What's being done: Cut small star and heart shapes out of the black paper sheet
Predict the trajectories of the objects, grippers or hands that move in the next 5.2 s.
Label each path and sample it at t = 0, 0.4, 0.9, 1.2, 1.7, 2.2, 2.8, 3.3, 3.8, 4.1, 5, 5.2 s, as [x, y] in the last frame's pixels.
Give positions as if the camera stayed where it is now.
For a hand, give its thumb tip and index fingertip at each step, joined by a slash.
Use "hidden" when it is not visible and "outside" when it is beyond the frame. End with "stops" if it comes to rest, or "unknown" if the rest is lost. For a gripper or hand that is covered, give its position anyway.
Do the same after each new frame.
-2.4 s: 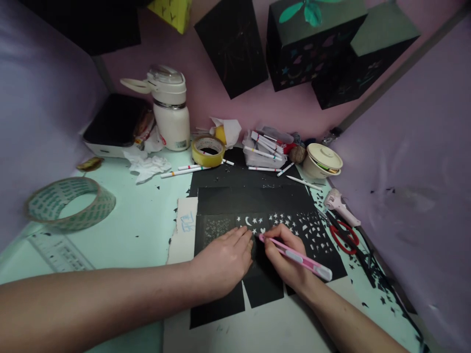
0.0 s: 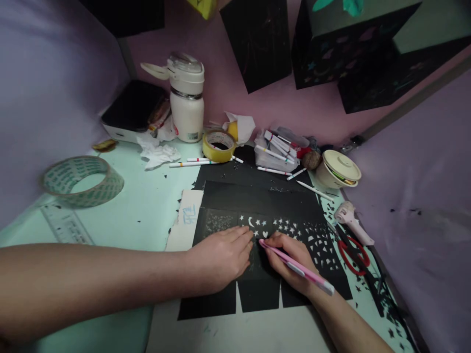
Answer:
pink craft knife: [296, 266] [295, 265] [294, 271] [296, 272] [294, 270] [295, 267] [296, 260] [297, 250] stops

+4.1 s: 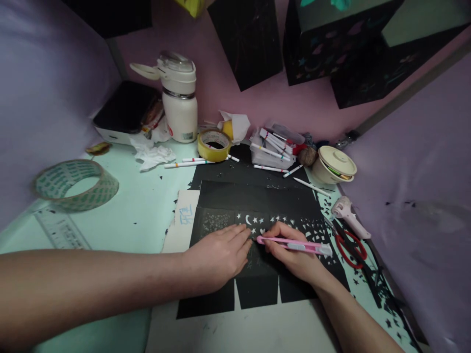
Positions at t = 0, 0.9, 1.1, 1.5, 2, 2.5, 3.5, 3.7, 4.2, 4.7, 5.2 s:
right hand: [266, 240]/[268, 245] [267, 240]/[267, 244] [267, 241]/[265, 244] [270, 249]/[262, 245] [270, 246]/[262, 245] stops

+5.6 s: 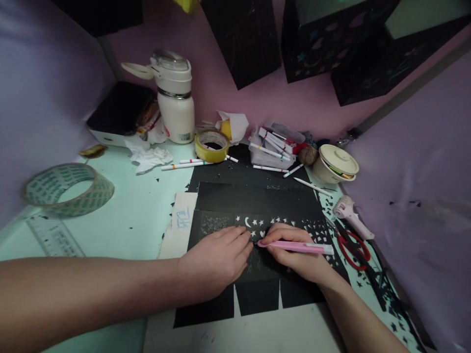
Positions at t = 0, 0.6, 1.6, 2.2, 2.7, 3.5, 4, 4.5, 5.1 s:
pink craft knife: [295, 246] [296, 246] [296, 247] [295, 247] [296, 247] [296, 250] [296, 254] [290, 277] [284, 287]
left hand: [249, 260]/[254, 245] [249, 261]/[254, 244] [249, 261]/[254, 245] [249, 261]/[253, 245] [247, 261]/[253, 245] [248, 261]/[253, 245] [249, 263]/[253, 244] [247, 270]/[250, 248] [249, 272]/[252, 242]
right hand: [270, 248]/[261, 247] [271, 248]/[261, 247] [269, 247]/[262, 247] [269, 246]/[262, 248] [270, 246]/[262, 248] [270, 247]/[261, 249] [268, 243]/[264, 246] [264, 254]/[260, 254] [261, 254]/[259, 260]

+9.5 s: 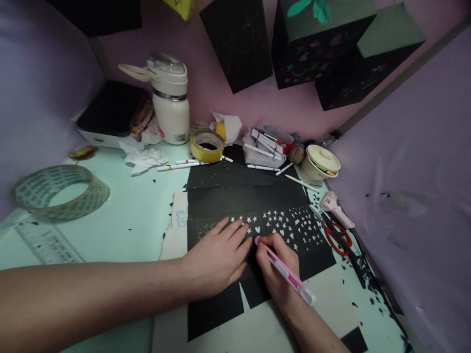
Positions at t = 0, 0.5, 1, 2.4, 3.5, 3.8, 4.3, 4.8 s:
pink craft knife: [284, 271] [282, 274] [284, 269] [291, 261] [292, 253] [293, 255] [292, 265] [290, 269]

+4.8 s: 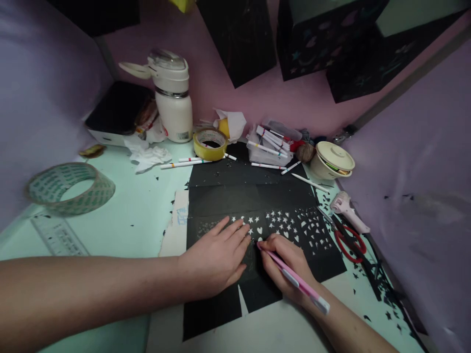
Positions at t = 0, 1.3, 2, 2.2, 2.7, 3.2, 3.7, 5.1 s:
pink craft knife: [292, 276] [292, 275] [294, 278] [292, 276] [293, 276] [301, 264] [299, 266] [295, 263]
right hand: [265, 254]/[261, 256] [264, 253]/[260, 253] [264, 254]/[262, 256] [264, 253]/[262, 256] [264, 253]/[262, 255] [269, 248]/[269, 242] [272, 255]/[262, 253] [267, 251]/[263, 253]

